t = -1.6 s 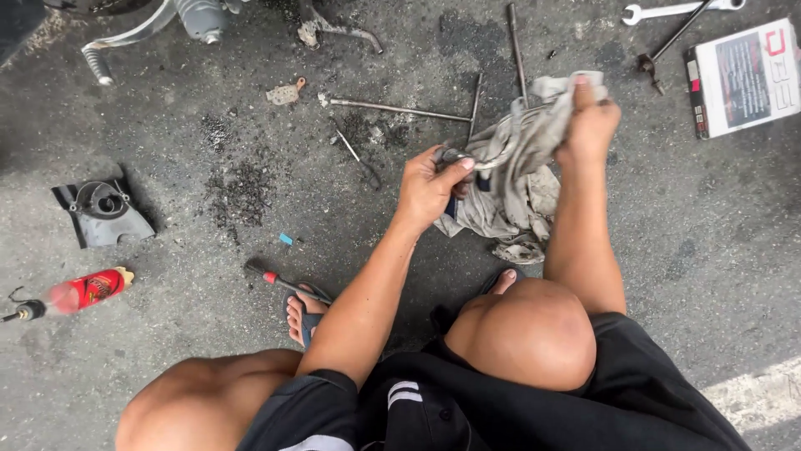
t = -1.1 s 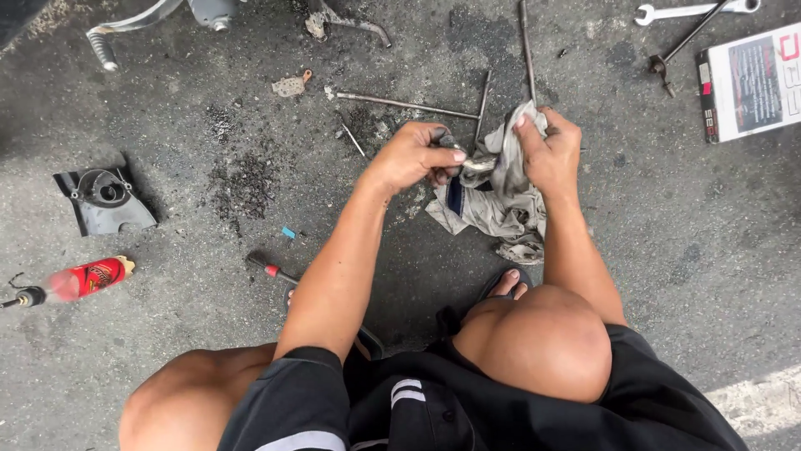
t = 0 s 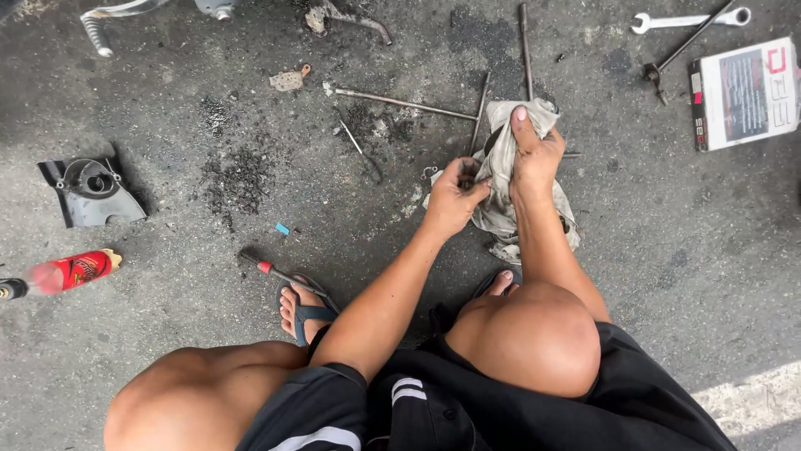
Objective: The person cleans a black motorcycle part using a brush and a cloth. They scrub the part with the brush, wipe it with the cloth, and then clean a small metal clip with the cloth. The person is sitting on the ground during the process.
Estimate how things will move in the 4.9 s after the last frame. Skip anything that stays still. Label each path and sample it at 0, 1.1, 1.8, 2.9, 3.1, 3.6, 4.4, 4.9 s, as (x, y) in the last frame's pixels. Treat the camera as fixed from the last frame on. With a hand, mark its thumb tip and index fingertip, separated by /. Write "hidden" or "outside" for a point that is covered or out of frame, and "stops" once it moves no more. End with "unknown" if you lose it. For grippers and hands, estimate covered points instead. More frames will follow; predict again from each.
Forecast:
dirty grey cloth rag: (513, 182) (509, 192) (496, 198) (521, 193) (515, 196) (518, 197) (576, 171) (545, 166)
curved silver metal clip: (482, 157) (471, 155) (453, 129) (474, 145) (468, 152) (494, 141) (500, 124) (474, 149)
left hand: (490, 182)/(481, 167) (468, 161)/(470, 161) (433, 133)/(437, 135) (475, 164)/(476, 136) (471, 147)/(475, 143) (487, 146)/(488, 147) (459, 111)/(460, 127) (458, 124)/(460, 135)
right hand: (517, 110)/(521, 112) (496, 110)/(516, 134) (472, 149)/(478, 141) (542, 135)/(541, 129) (539, 132)/(542, 124) (511, 135)/(519, 143) (713, 129)/(684, 109) (578, 149)/(586, 119)

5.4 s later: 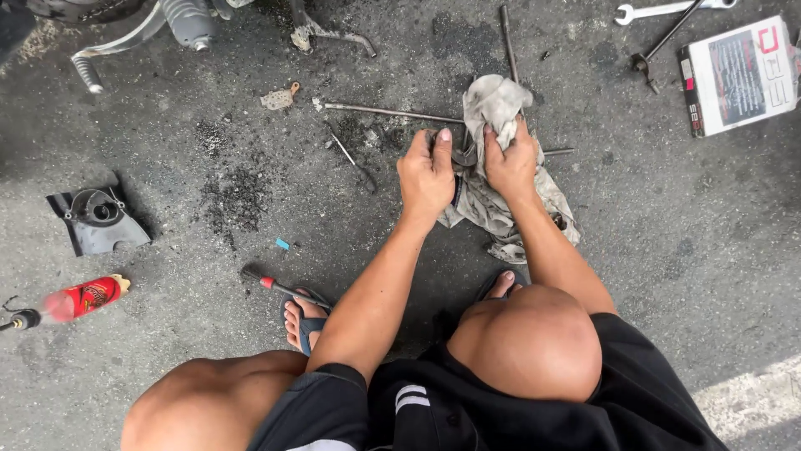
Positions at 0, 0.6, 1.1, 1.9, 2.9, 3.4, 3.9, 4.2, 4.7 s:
dirty grey cloth rag: (501, 175) (484, 184) (512, 191) (486, 189) (500, 176) (505, 184) (491, 185) (500, 170) (483, 168)
curved silver metal clip: (461, 153) (446, 115) hidden hidden hidden (476, 157) (450, 145) (462, 109) (440, 111)
left hand: (444, 136)/(447, 149) (444, 116)/(444, 126) (442, 140)/(441, 155) (447, 94)/(446, 121) (443, 119)/(449, 136) (426, 104)/(441, 132) (448, 91)/(451, 118) (479, 147)/(474, 140) (452, 127)/(456, 160)
right hand: (484, 128)/(500, 120) (475, 176)/(486, 133) (465, 173)/(483, 150) (467, 171)/(479, 160) (521, 127)/(529, 128) (518, 123)/(523, 135) (466, 163)/(477, 162) (478, 136)/(481, 134) (468, 147)/(480, 114)

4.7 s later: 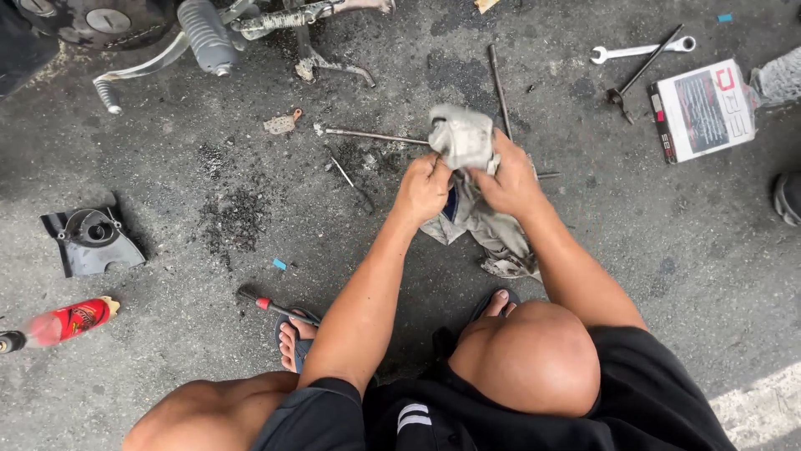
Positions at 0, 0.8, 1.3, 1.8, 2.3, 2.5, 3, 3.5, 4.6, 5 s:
dirty grey cloth rag: (478, 188) (495, 178) (505, 159) (506, 200) (490, 159) (487, 184) (488, 178) (529, 183) (502, 159) (462, 179)
curved silver metal clip: (438, 135) (457, 150) (469, 160) (451, 143) (473, 165) (481, 158) (501, 140) (465, 102) hidden hidden
left hand: (449, 150)/(453, 181) (462, 169)/(465, 193) (458, 165)/(464, 190) (427, 151)/(445, 180) (446, 143)/(471, 170) (460, 154)/(474, 186) (466, 145)/(488, 179) (435, 115)/(473, 137) (446, 130)/(464, 130) (464, 149)/(469, 130)
right hand: (464, 169)/(475, 139) (486, 146)/(494, 146) (512, 129)/(514, 134) (550, 134)/(551, 146) (518, 125)/(510, 125) (505, 119)/(504, 127) (491, 138)/(497, 152) (582, 133)/(570, 122) (510, 141)/(511, 128) (479, 171)/(476, 163)

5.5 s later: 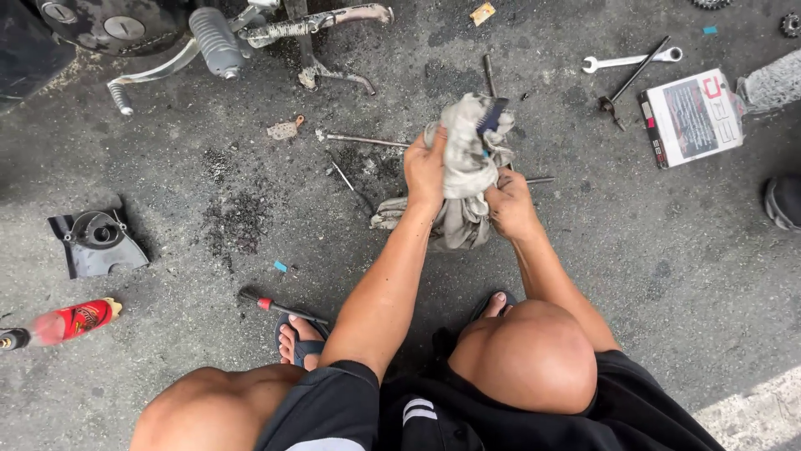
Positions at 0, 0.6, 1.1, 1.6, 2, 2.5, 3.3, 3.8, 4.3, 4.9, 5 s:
dirty grey cloth rag: (463, 169) (487, 168) (458, 181) (456, 181) (467, 253) (467, 253) (467, 253) (467, 253) (467, 253) hidden hidden
curved silver metal clip: hidden (410, 128) (424, 109) (404, 159) (253, 179) (169, 241) (196, 215) (203, 219) (110, 208) stops
left hand: (457, 131)/(462, 142) (428, 145)/(424, 141) (457, 147)/(432, 99) (405, 150)/(412, 144) (270, 144)/(256, 158) (106, 232)/(135, 216) (177, 250)/(181, 241) (148, 262)/(178, 259) (159, 259)/(174, 256) stops
right hand: (468, 175)/(465, 181) (495, 175)/(498, 172) (464, 172)/(459, 163) (495, 158)/(496, 139) (513, 249)/(516, 229) (345, 240)/(331, 226) (195, 187)/(200, 187) (181, 203)/(175, 186) (96, 199)/(76, 205) (97, 207)/(84, 217) (99, 207)/(87, 216)

